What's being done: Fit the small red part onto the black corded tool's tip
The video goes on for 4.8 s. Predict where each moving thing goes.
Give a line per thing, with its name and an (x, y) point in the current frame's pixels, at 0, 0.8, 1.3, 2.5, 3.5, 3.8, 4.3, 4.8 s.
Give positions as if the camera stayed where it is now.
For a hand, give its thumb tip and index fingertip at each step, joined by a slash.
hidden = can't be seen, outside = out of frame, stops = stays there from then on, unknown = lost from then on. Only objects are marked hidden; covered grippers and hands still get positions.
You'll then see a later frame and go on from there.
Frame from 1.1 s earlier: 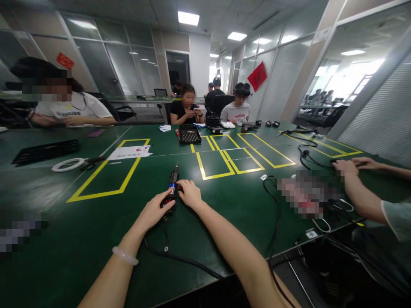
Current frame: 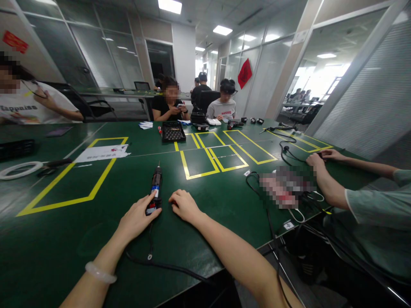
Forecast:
black corded electric screwdriver: (155, 190) (153, 191) (153, 191) (149, 195) stops
left hand: (160, 207)/(155, 192) (158, 208)/(154, 192) (158, 208)/(154, 192) (155, 220)/(152, 194) (160, 207)/(159, 202) (158, 205)/(159, 198) (155, 207)/(156, 203) (155, 217)/(152, 197)
right hand: (173, 205)/(170, 203) (174, 203)/(173, 201) (174, 203)/(172, 201) (159, 204)/(163, 198) (159, 203)/(162, 197) (158, 205)/(160, 200) (156, 208)/(159, 202) (162, 207)/(158, 206)

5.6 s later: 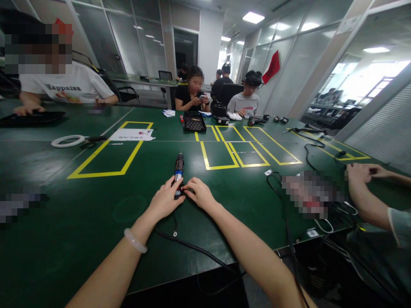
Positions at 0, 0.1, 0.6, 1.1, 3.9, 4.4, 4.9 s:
black corded electric screwdriver: (178, 175) (179, 175) (178, 174) (178, 173) hidden hidden (115, 174)
small red part: (182, 190) (183, 190) hidden hidden hidden hidden (117, 183)
right hand: (185, 192)/(182, 190) (184, 193)/(181, 191) (185, 194)/(181, 191) (191, 190)/(186, 187) (197, 190)/(193, 190) stops

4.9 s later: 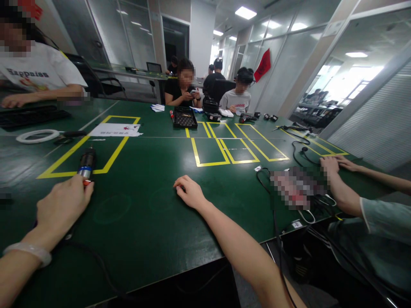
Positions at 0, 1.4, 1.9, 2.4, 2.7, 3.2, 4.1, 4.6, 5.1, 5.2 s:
black corded electric screwdriver: (84, 172) (172, 177) (172, 177) (170, 177) (170, 176) (169, 177) (167, 175) (166, 174) (145, 173) (133, 172)
small red part: (87, 182) hidden (172, 191) (179, 194) (178, 192) (177, 191) (172, 190) (171, 191) (147, 190) (133, 189)
left hand: (96, 183)/(85, 186) (174, 197)/(174, 190) (176, 198)/(173, 183) (173, 201)/(174, 182) (175, 199)/(175, 181) (177, 200)/(175, 182) (176, 197)/(176, 185) (173, 195)/(173, 187) (150, 193)/(151, 184) (138, 191)/(139, 182)
right hand: (178, 188)/(174, 189) (170, 198)/(172, 191) (176, 195)/(172, 189) (177, 191)/(175, 192) (179, 189)/(179, 188) (178, 192)/(180, 188) (171, 193)/(175, 190) (171, 191)/(172, 192) (175, 185)/(173, 187) (176, 184)/(174, 186)

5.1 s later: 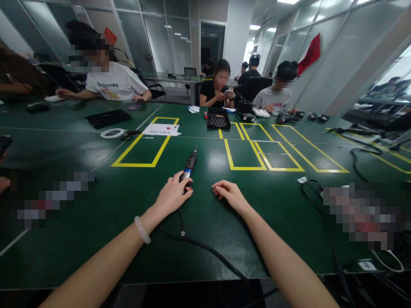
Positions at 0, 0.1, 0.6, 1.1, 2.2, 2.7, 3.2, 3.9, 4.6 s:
black corded electric screwdriver: (187, 171) (177, 169) (131, 162) (129, 164) (148, 167) (192, 176) (199, 177) stops
small red part: (188, 187) (176, 185) (153, 179) (130, 173) (149, 177) (195, 192) (201, 193) (209, 193) (204, 195)
left hand: (191, 191)/(192, 182) (181, 187)/(181, 178) (136, 174)/(135, 166) (135, 174)/(126, 172) (153, 176)/(145, 170) (197, 192)/(194, 179) (208, 196)/(209, 184) (205, 201)/(204, 185) (205, 201)/(205, 183)
right hand: (215, 187)/(212, 188) (216, 187)/(213, 188) (217, 187)/(213, 188) (216, 187)/(213, 188) (215, 188)/(212, 189) (214, 190)/(211, 191) (205, 197)/(207, 194) (211, 195)/(211, 192) (207, 196)/(207, 195)

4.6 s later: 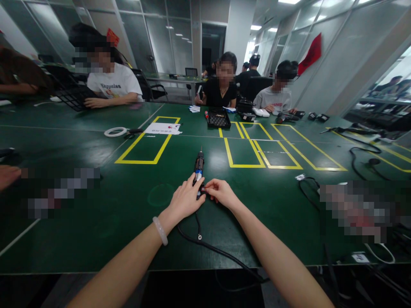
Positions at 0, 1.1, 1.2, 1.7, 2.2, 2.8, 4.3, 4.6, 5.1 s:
black corded electric screwdriver: (198, 173) (199, 173) (199, 173) (198, 172) (198, 172) (192, 170) (131, 159) (149, 163) (192, 169)
small red part: (204, 190) (204, 191) (204, 191) (203, 190) (202, 190) (193, 188) (136, 171) (153, 175) (171, 179)
left hand: (204, 195)/(204, 178) (204, 194)/(204, 179) (204, 195)/(204, 179) (203, 195)/(204, 181) (202, 195)/(204, 182) (195, 191)/(195, 182) (140, 171)/(134, 167) (156, 176)/(153, 171) (197, 187)/(197, 181)
right hand: (206, 190)/(206, 189) (206, 192)/(202, 189) (206, 193)/(201, 190) (206, 192)/(201, 192) (203, 193)/(199, 192) (204, 192)/(200, 191) (203, 192)/(199, 194) (202, 192)/(198, 194) (206, 189)/(201, 184)

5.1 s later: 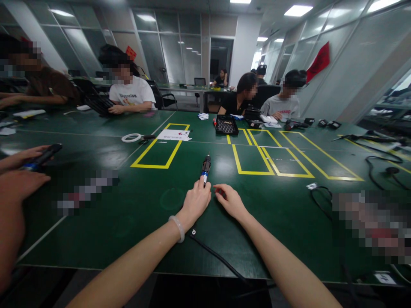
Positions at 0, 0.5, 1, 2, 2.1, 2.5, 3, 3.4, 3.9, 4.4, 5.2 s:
black corded electric screwdriver: (205, 175) (211, 176) (209, 176) (211, 179) (211, 179) (211, 180) (208, 176) (181, 168) (150, 164) (149, 166) (187, 170)
small red part: (185, 183) (201, 187) (218, 192) (219, 197) (217, 196) (215, 196) (210, 193) (182, 181) (150, 176) (150, 174) (190, 182)
left hand: (209, 192)/(209, 186) (214, 193)/(217, 190) (215, 196)/(213, 181) (217, 203)/(216, 183) (217, 203)/(216, 183) (217, 200)/(216, 183) (212, 194)/(212, 179) (186, 182)/(184, 169) (154, 175)/(152, 167) (154, 174)/(148, 175) (192, 182)/(187, 179)
right hand: (217, 194)/(213, 189) (216, 194)/(215, 191) (220, 192)/(218, 188) (221, 198)/(219, 196) (220, 198)/(217, 197) (218, 198)/(215, 198) (223, 193)/(219, 193) (224, 192)/(220, 193) (224, 192)/(220, 194) stops

